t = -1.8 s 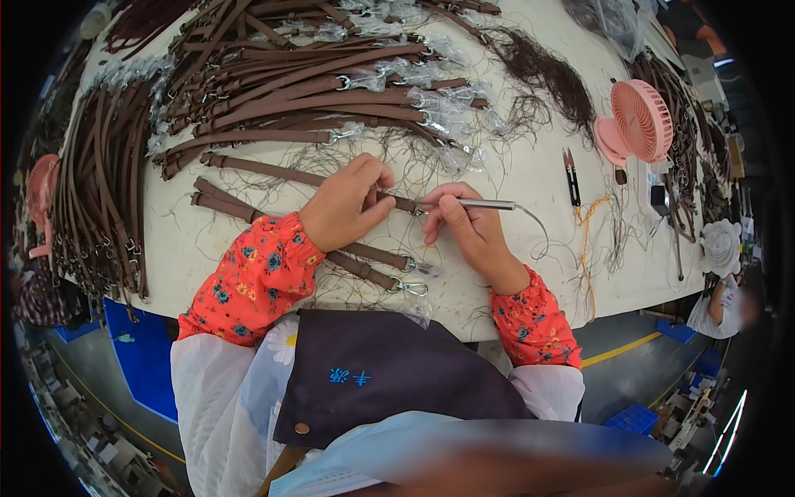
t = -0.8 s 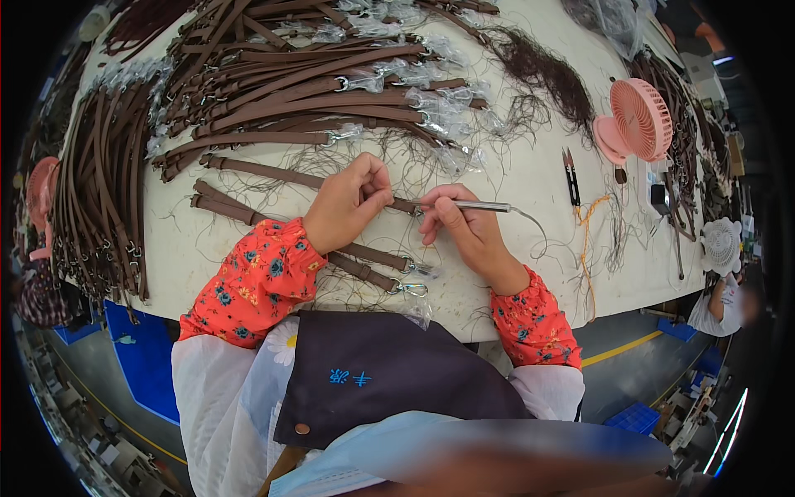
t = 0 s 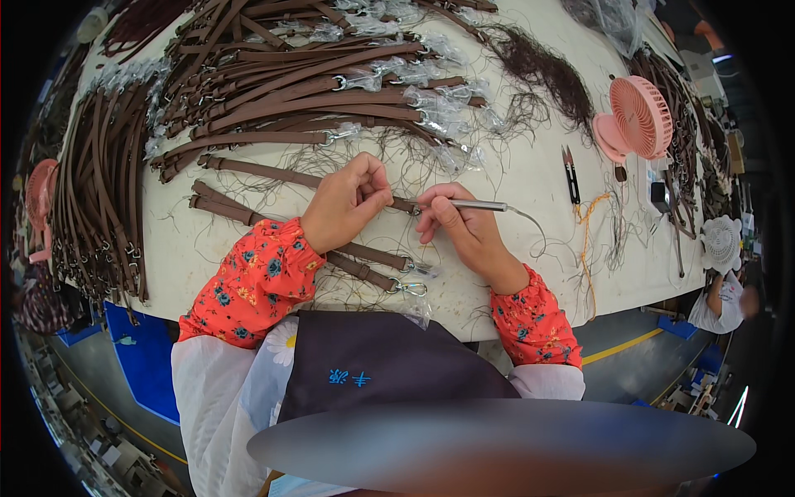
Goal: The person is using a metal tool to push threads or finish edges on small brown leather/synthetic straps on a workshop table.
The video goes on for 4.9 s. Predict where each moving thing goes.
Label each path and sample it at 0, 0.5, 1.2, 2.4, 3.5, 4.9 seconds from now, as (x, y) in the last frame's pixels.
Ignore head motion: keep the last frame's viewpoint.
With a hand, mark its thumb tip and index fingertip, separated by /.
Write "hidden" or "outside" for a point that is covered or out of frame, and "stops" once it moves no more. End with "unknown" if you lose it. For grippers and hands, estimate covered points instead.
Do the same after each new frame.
left hand: (388, 197)/(380, 186) (376, 178)/(369, 166) (385, 216)/(383, 200) (388, 201)/(384, 197) (390, 204)/(394, 196) (386, 196)/(384, 193)
right hand: (438, 201)/(422, 202) (438, 200)/(422, 201) (456, 191)/(438, 183) (438, 201)/(421, 208) (449, 193)/(429, 198) (438, 201)/(420, 206)

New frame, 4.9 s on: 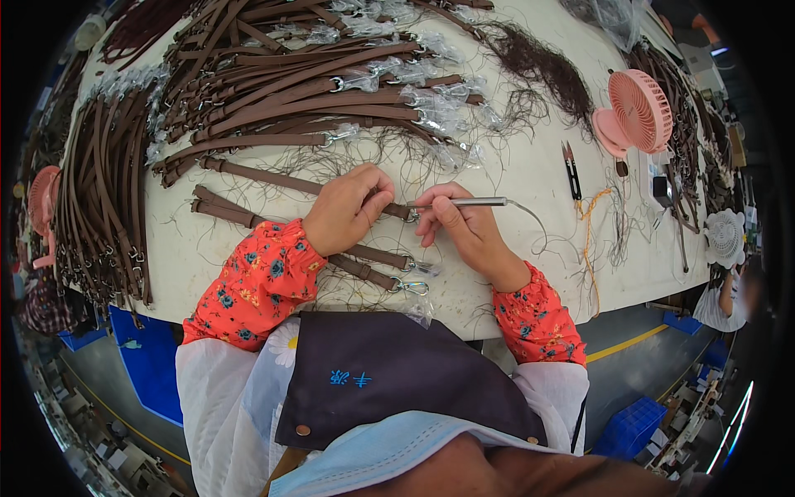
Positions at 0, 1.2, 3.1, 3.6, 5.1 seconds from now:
corded silver metal tool: (463, 203) (477, 197) (470, 197) (467, 196) (479, 191)
left hand: (386, 196)/(385, 193) (379, 195)/(380, 188) (392, 201)/(392, 196) (393, 201)/(391, 197) (397, 211)/(401, 205)
right hand: (438, 200)/(420, 205) (458, 191)/(434, 184) (459, 189)/(434, 193) (447, 192)/(428, 211) (463, 183)/(440, 193)

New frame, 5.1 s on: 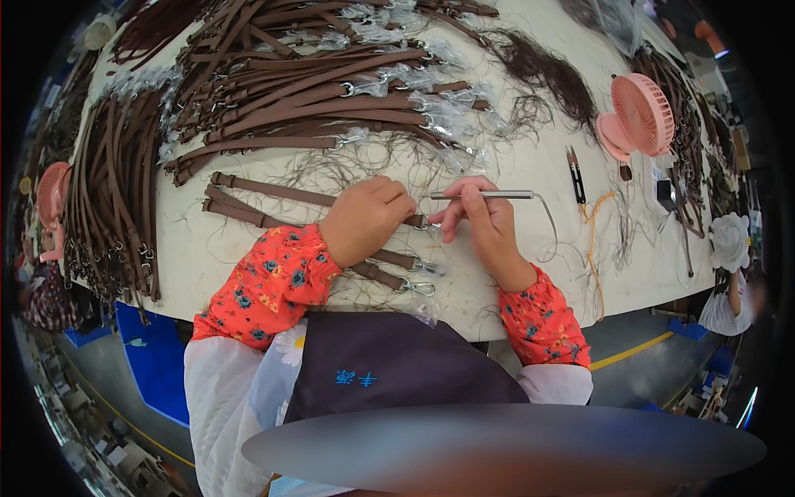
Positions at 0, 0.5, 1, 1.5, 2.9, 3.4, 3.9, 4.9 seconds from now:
corded silver metal tool: (484, 194) (462, 216) (476, 206) (465, 205) hidden (480, 197) stops
brown strap with metal clasp: (319, 199) (325, 229) stops
brown strap with metal clasp: (261, 142) (261, 142) (287, 174) (325, 193) stops
left hand: (405, 214)/(409, 209) (369, 194)/(372, 183) (361, 181)/(362, 168) (400, 203)/(410, 188) (403, 212)/(400, 208) (406, 226)/(405, 213) (402, 214)/(401, 206) (408, 208)/(401, 198)
right hand: (469, 186)/(447, 196) (443, 204)/(435, 198) (448, 196)/(445, 181) (440, 199)/(437, 180) unknown

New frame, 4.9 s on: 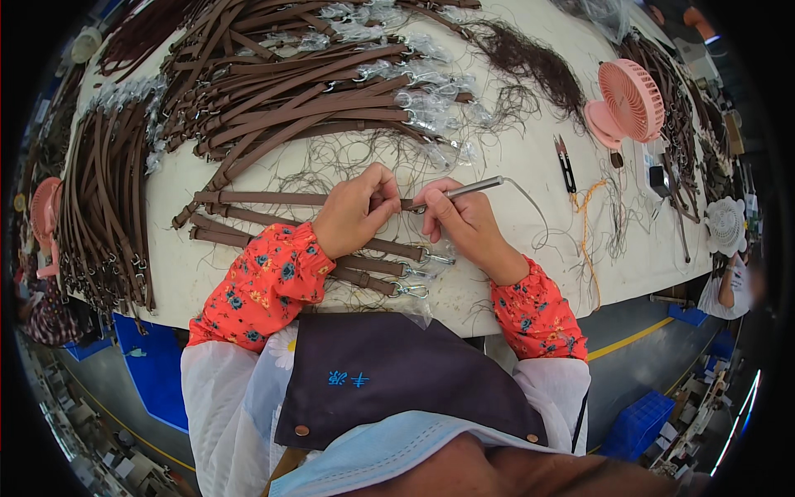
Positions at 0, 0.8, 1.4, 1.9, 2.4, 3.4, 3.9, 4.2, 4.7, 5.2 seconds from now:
corded silver metal tool: (461, 191) (468, 190) (478, 187) (493, 183) (489, 179) (455, 198) (455, 198) (458, 197) (457, 197) (477, 200)
brown strap with metal clasp: (308, 199) (307, 199) (307, 203) (310, 206) (308, 204) (306, 204) (306, 205) (307, 205) (307, 205) (306, 226)
left hand: (395, 205)/(387, 195) (360, 163)/(356, 153) (386, 213)/(383, 202) (405, 224)/(406, 202) (401, 209)/(403, 203) (386, 202)/(382, 202) (388, 207)/(381, 204) (387, 209)/(380, 206) (387, 210)/(380, 208) (383, 215)/(385, 206)
right hand: (431, 192)/(426, 224) (434, 189)/(420, 203) (451, 181)/(432, 183) (469, 171)/(445, 166) (472, 170)/(446, 170) (422, 203)/(414, 216) (422, 202)/(413, 213) (425, 199)/(415, 209) (424, 199)/(413, 206) (443, 186)/(427, 181)

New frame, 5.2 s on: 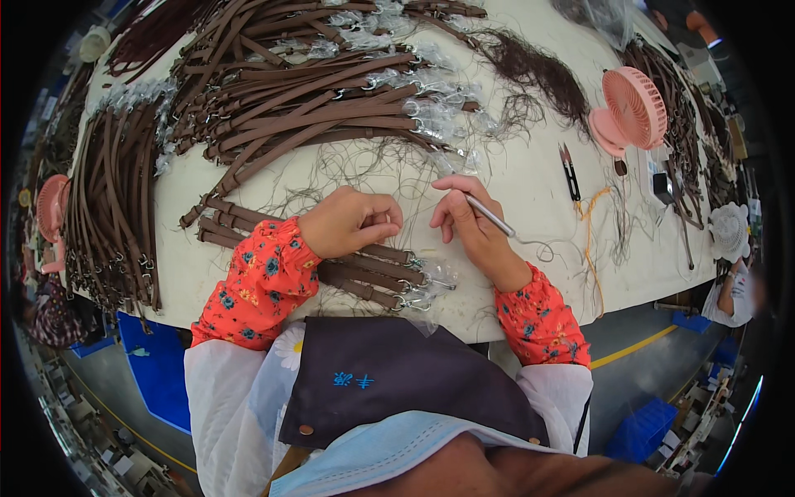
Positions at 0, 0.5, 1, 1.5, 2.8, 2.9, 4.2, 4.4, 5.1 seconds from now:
corded silver metal tool: (482, 209) (483, 201) (462, 214) (442, 221) (474, 212) (480, 201) (460, 205) stops
brown strap with metal clasp: hidden (318, 137) (346, 208) (307, 195) (311, 201) stops
left hand: (389, 223)/(391, 214) (336, 144)/(341, 121) (368, 223)/(374, 203) (299, 178)/(290, 167) (399, 225)/(401, 219) (400, 220)/(400, 214) (394, 215)/(390, 211) (394, 218)/(391, 214) unknown
right hand: (449, 195)/(433, 190) (461, 180)/(457, 166) (432, 215)/(441, 200) (418, 227)/(420, 207) (449, 195)/(435, 175) (453, 189)/(435, 177) (429, 208)/(421, 215) stops

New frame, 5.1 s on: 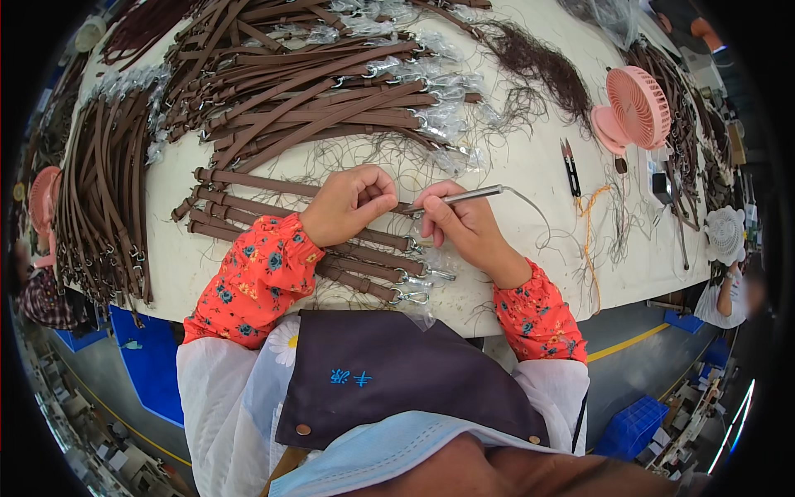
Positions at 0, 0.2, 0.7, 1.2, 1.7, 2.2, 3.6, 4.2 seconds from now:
corded silver metal tool: (460, 198) (458, 196) (476, 189) (485, 184) (483, 184) (483, 181) (472, 186) (468, 191)
right hand: (428, 201)/(419, 204) (427, 201)/(418, 205) (447, 185)/(430, 192) (458, 177)/(440, 180) (459, 176)/(438, 182) (457, 175)/(441, 179) (441, 185)/(426, 200) (438, 190)/(424, 205)

